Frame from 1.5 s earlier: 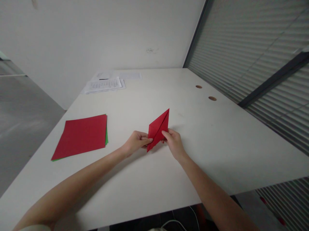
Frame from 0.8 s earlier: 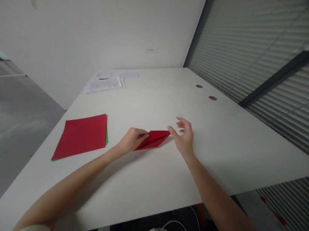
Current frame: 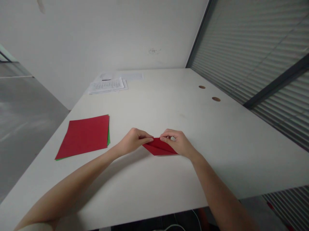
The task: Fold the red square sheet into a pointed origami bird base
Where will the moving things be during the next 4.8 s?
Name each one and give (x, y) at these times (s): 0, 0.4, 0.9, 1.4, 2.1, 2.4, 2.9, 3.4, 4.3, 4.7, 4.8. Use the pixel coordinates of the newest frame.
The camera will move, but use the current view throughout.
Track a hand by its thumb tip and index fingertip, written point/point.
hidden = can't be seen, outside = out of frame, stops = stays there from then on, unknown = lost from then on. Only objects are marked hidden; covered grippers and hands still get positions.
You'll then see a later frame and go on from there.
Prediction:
folded red origami paper: (159, 146) (160, 147) (162, 142) (162, 141) (160, 140) (153, 145) (152, 146) (150, 148) (156, 133) (159, 131) (158, 129)
left hand: (153, 139)/(155, 142) (153, 139)/(155, 142) (151, 132)/(152, 132) (148, 128)/(150, 129) (147, 133)/(146, 132) (150, 145)/(152, 141) (148, 141)/(150, 140) (151, 141)/(152, 144) (152, 131)/(150, 131) (154, 145)/(153, 146) (155, 143)/(153, 146)
right hand: (161, 137)/(160, 141) (160, 138)/(160, 141) (164, 133)/(164, 136) (165, 132)/(165, 135) (163, 134)/(164, 136) (158, 140)/(156, 142) (157, 141)/(157, 145) (155, 143)/(156, 147) (156, 139)/(155, 138) (158, 135)/(157, 135) (158, 135)/(157, 136)

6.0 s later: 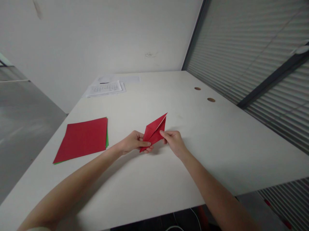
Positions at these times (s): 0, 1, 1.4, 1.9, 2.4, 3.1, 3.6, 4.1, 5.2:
folded red origami paper: (154, 132) (153, 133) (150, 138) (150, 138) (151, 142) (150, 135) (156, 129) (157, 128) (159, 126)
left hand: (154, 144)/(152, 146) (154, 142)/(153, 138) (154, 146)/(152, 142) (155, 142)/(153, 143) (157, 146)/(153, 148) (156, 140)/(154, 142) (156, 142)/(154, 144) (156, 142)/(153, 147) (155, 141)/(157, 144)
right hand: (160, 130)/(164, 142) (157, 133)/(160, 142) (151, 141)/(156, 147) (156, 134)/(159, 143) (166, 129)/(165, 136) (156, 133)/(160, 143) stops

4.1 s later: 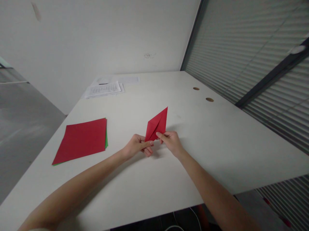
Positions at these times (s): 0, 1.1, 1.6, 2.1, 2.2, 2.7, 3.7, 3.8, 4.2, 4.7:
folded red origami paper: (156, 128) (158, 126) (151, 133) (150, 137) (150, 138) (149, 138) (150, 147) (149, 147) (149, 142) (151, 136)
left hand: (155, 142)/(153, 147) (154, 141)/(156, 144) (155, 145)/(153, 146) (152, 135)/(150, 140) (151, 136)/(150, 141) (151, 135)/(150, 141) (154, 144)/(152, 145) (154, 142)/(151, 144) (153, 138)/(151, 140) (150, 134)/(151, 139)

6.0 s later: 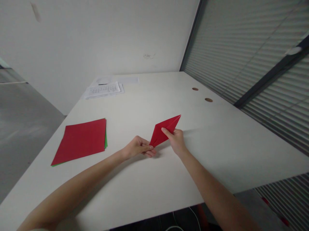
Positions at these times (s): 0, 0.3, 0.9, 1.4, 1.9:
folded red origami paper: (164, 131) (161, 134) (160, 138) (151, 131) (150, 134)
left hand: (156, 148)/(155, 151) (155, 152)/(154, 155) (155, 155)/(152, 160) (154, 144)/(154, 145) (152, 139)/(152, 140)
right hand: (162, 128)/(162, 132) (158, 130)/(159, 134) (169, 123)/(168, 129) (154, 135)/(158, 143) (154, 135)/(158, 145)

